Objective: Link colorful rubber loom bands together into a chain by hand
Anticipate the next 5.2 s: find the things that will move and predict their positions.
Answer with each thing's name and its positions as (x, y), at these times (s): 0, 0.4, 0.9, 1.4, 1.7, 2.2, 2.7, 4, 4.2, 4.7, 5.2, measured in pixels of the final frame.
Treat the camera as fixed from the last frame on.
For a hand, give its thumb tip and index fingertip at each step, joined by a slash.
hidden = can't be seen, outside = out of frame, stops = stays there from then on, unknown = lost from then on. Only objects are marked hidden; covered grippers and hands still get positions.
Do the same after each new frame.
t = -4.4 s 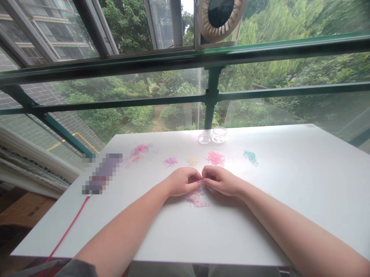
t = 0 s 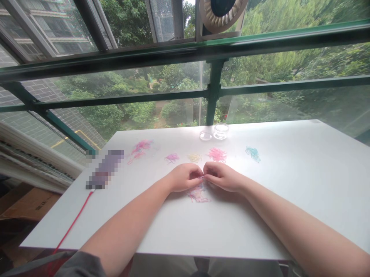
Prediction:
purple loom band: (203, 176) (203, 176) (204, 176) (203, 176) (204, 176) (202, 176) (194, 168) hidden hidden hidden hidden
left hand: (201, 181)/(202, 180) (202, 181)/(203, 179) (202, 180)/(202, 180) (202, 181)/(203, 180) (203, 180)/(203, 179) (202, 178)/(200, 174) (192, 169)/(193, 169) (174, 152)/(176, 150) (185, 160)/(188, 160) (202, 182)/(202, 179) (204, 183)/(203, 179)
right hand: (207, 177)/(209, 178) (208, 178)/(208, 178) (208, 178)/(209, 178) (208, 177)/(208, 178) (208, 177)/(209, 178) (208, 176)/(208, 178) (207, 176)/(208, 178) (207, 181)/(202, 183) (207, 181)/(203, 183) (205, 181)/(206, 184) (205, 176)/(207, 181)

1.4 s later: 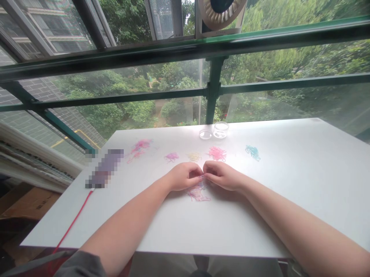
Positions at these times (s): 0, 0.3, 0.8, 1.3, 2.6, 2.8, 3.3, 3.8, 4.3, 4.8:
purple loom band: (203, 175) (204, 175) (202, 175) (193, 167) hidden hidden hidden hidden hidden hidden
left hand: (201, 180)/(202, 179) (202, 179)/(203, 178) (202, 177)/(200, 173) (191, 168)/(193, 168) (173, 152)/(176, 150) (185, 159)/(188, 159) (202, 181)/(201, 178) (203, 182)/(202, 178) (201, 180)/(201, 178) (199, 177)/(199, 177)
right hand: (207, 176)/(208, 177) (208, 176)/(208, 177) (207, 175)/(207, 177) (207, 175)/(208, 177) (207, 180)/(201, 182) (206, 180)/(202, 182) (205, 180)/(205, 183) (205, 175)/(207, 180) (205, 173)/(206, 177) (208, 171)/(207, 173)

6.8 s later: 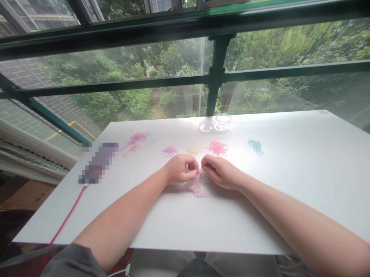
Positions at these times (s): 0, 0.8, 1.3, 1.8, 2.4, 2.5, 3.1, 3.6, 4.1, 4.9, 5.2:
teal loom band: (201, 171) (201, 172) (202, 168) (201, 170) (201, 172) (201, 171) hidden hidden hidden (208, 158) (206, 163)
left hand: (195, 172)/(197, 174) (196, 174)/(197, 174) (196, 174)/(197, 174) (196, 172)/(197, 174) (196, 175)/(197, 175) (196, 175)/(197, 175) (130, 152)/(132, 148) (99, 168)/(103, 158) (145, 158)/(144, 152) (197, 161)/(197, 166) (202, 166)/(201, 170)
right hand: (208, 169)/(205, 171) (209, 172)/(206, 173) (210, 166)/(209, 166) (210, 171)/(207, 173) (210, 172)/(208, 175) (209, 172)/(208, 175) (206, 171)/(209, 176) (206, 170)/(209, 175) (205, 170)/(209, 174) (213, 160)/(214, 162) (210, 165)/(209, 166)

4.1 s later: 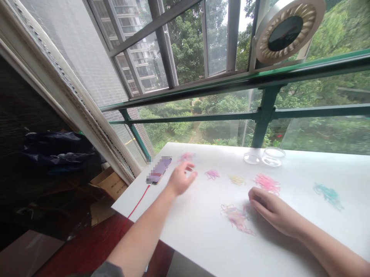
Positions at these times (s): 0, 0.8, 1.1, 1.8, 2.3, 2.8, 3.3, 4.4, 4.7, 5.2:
teal loom band: hidden (255, 189) (252, 194) (332, 189) (341, 194) (353, 199) stops
left hand: (196, 174)/(195, 168) (243, 190)/(242, 194) (248, 195)/(247, 200) (246, 196)/(248, 195) (239, 193)/(243, 194) (243, 200)/(246, 203) (248, 205)/(245, 203) (244, 199)/(244, 201) stops
right hand: (252, 201)/(256, 208) (262, 193)/(264, 196) (259, 198)/(257, 199) (338, 191)/(332, 190) (306, 179)/(300, 179) (259, 207)/(251, 202) (258, 203)/(255, 204) (257, 203)/(253, 204) (253, 203)/(250, 201) (255, 204)/(254, 204)

